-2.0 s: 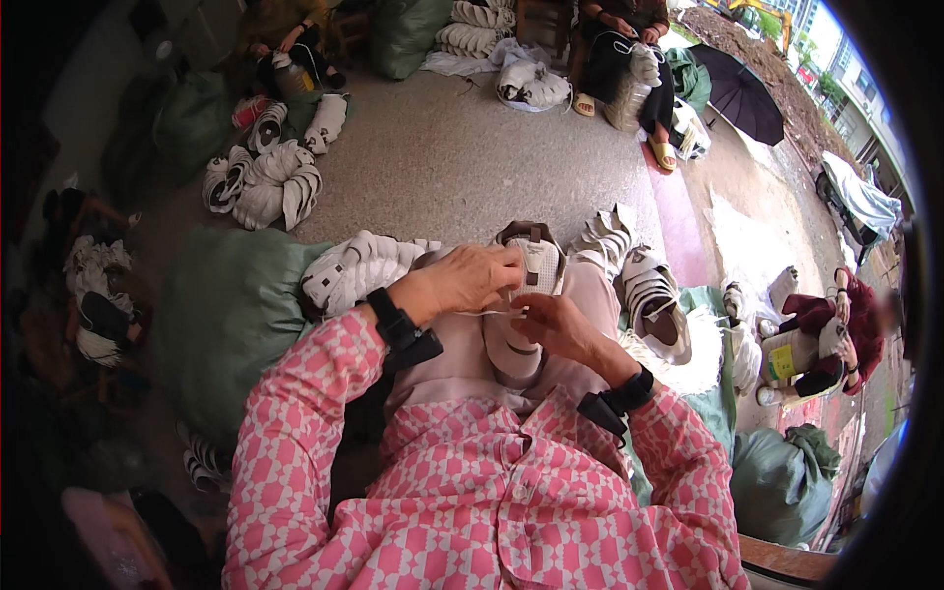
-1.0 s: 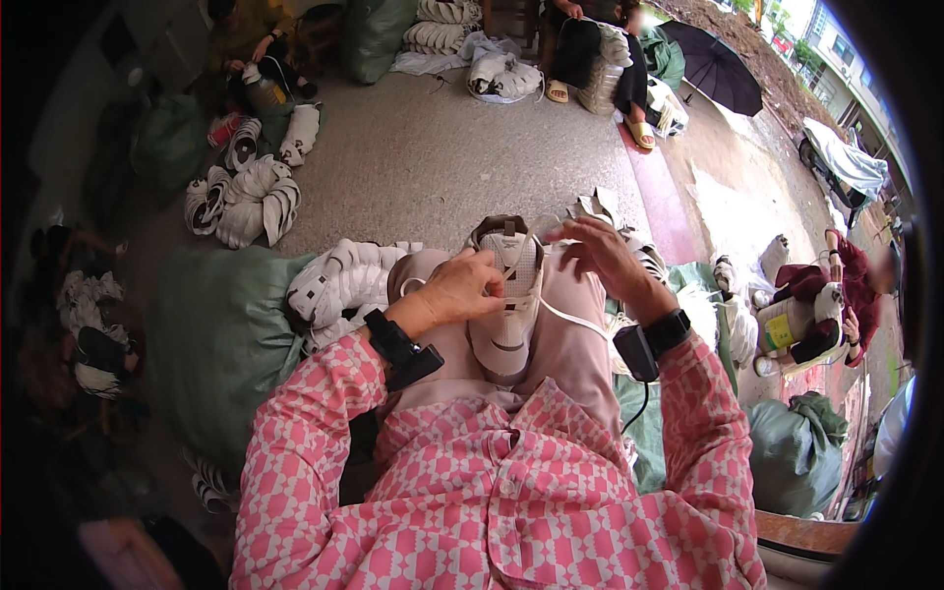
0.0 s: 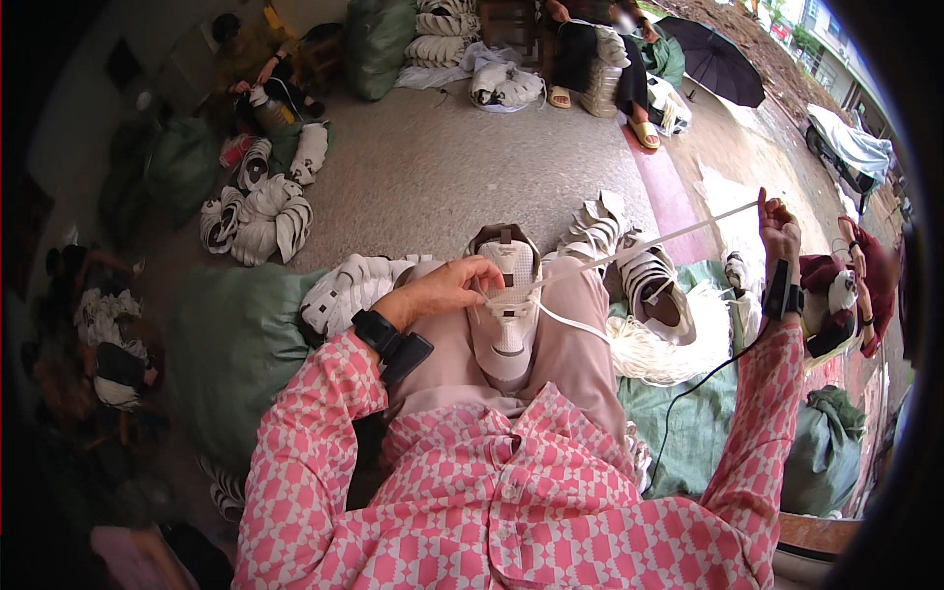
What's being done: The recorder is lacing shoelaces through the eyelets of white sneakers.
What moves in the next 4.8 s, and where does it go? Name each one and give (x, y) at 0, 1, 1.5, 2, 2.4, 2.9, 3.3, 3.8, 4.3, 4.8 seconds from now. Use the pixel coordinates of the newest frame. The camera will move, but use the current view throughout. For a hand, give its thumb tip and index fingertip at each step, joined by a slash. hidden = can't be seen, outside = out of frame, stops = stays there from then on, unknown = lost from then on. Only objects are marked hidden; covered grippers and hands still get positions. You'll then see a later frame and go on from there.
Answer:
white shoelace: (534, 292) (492, 291) (506, 299) (519, 332) (520, 316) (501, 295) (514, 298) (520, 303) stops
left hand: (481, 304)/(499, 292) (293, 267)/(305, 261) (326, 291)/(325, 300) (515, 296)/(494, 287) (474, 237)/(476, 274) (279, 296)/(289, 299) (500, 291)/(503, 282) (516, 289)/(516, 284) stops
right hand: (778, 210)/(780, 206) (716, 240)/(714, 241) (771, 191)/(764, 180) unknown

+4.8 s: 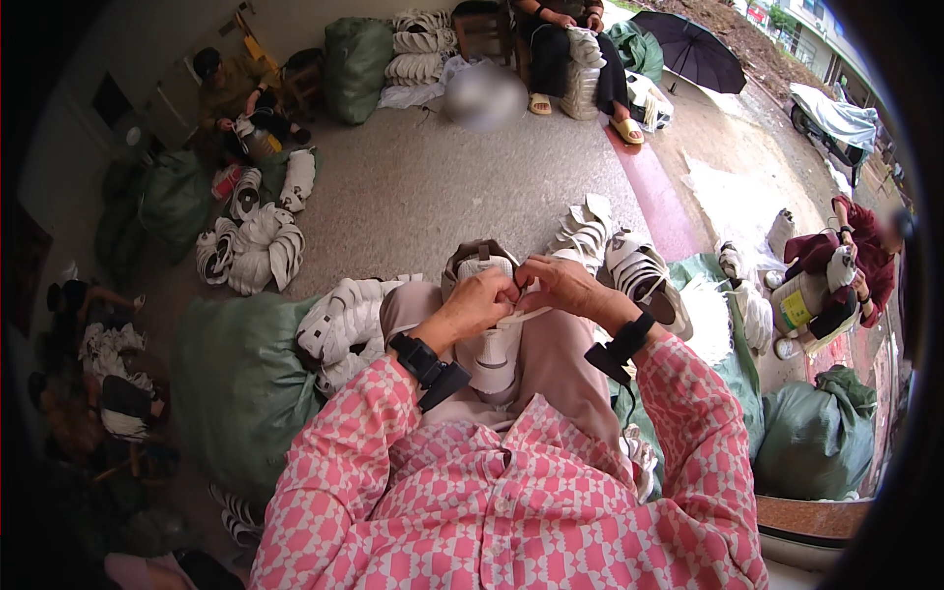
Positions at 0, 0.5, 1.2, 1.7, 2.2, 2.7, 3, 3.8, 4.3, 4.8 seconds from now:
white shoelace: (515, 317) (489, 303) (494, 318) (494, 304) (487, 306) (478, 306) (485, 308) (478, 319) (475, 324) (483, 326)
left hand: (510, 308)/(510, 301) (297, 184)/(294, 185) (458, 316)/(440, 318) (474, 292)/(466, 278) (437, 256)/(425, 245) (413, 304)/(425, 304) (276, 319)/(282, 312) (454, 311)/(455, 315) (456, 314)/(455, 317) (466, 310)/(459, 309)
right hand: (523, 307)/(524, 286) (517, 285)/(517, 278) (526, 332)/(526, 331) (540, 298)/(530, 305) (536, 305)/(526, 313) (503, 297)/(503, 284) (571, 268)/(565, 260) (493, 321)/(493, 310) (480, 336)/(483, 320) (486, 337)/(484, 322)

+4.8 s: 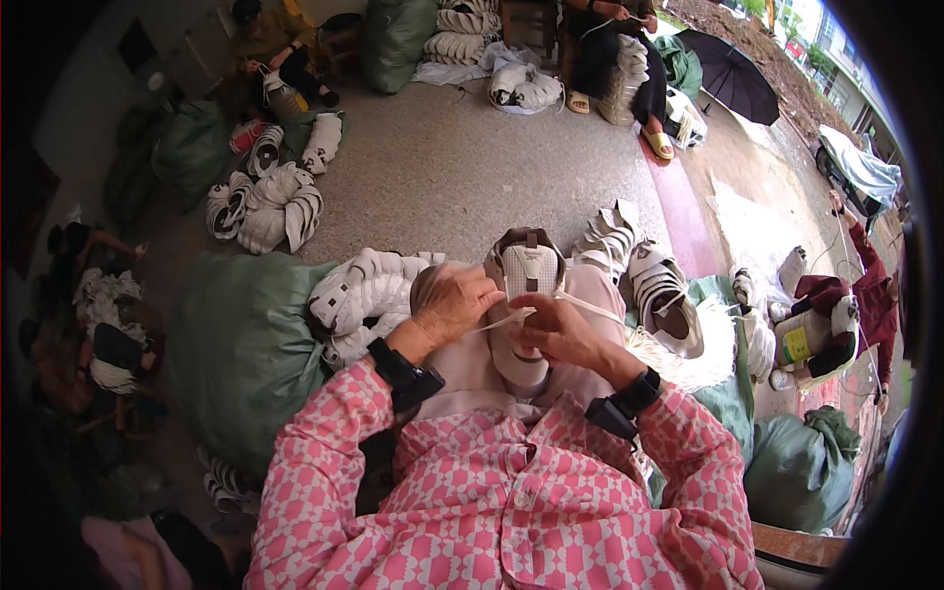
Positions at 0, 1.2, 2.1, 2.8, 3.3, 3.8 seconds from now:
white shoelace: (513, 316) (539, 301) (538, 296) (543, 298) (525, 301) (523, 302)
left hand: (497, 297)/(490, 295) (505, 306)/(499, 297) (535, 281)/(529, 288) (208, 239)/(214, 241) (430, 262)/(435, 262) (511, 285)/(518, 288)
right hand: (518, 328)/(514, 312) (616, 214)/(612, 218) (737, 215)/(721, 213) (742, 264)/(735, 272) (683, 263)/(682, 247) (543, 291)/(547, 292)

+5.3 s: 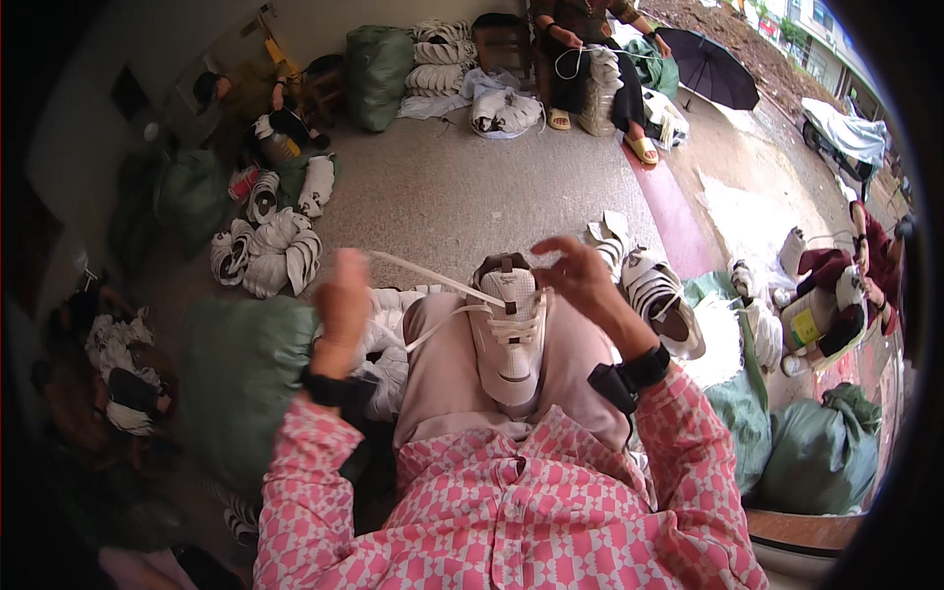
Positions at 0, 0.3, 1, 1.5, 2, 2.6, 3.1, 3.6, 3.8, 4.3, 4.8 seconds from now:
white shoelace: (501, 307) (488, 310) (508, 321) (506, 321) (510, 318) (515, 314) (513, 313) (515, 310) (520, 310) (520, 319) (520, 311)
left hand: (361, 267)/(361, 267) (295, 321)/(293, 318) (492, 307)/(492, 303) (486, 305)/(484, 308) (497, 309)/(498, 295) (484, 292)/(488, 279) (464, 312)/(453, 312) (488, 315)/(485, 312) (500, 315)/(496, 312) (499, 319)/(499, 316) (479, 309)/(462, 308)
right hand: (541, 273)/(541, 256) (554, 278)/(552, 272) (533, 312)/(528, 310) (529, 322)/(521, 317) (534, 309)/(532, 305) (564, 292)/(564, 292) (752, 285)/(748, 281) (624, 306)/(619, 305) (560, 310)/(553, 322) (556, 257)/(548, 276) (583, 279)/(594, 284)

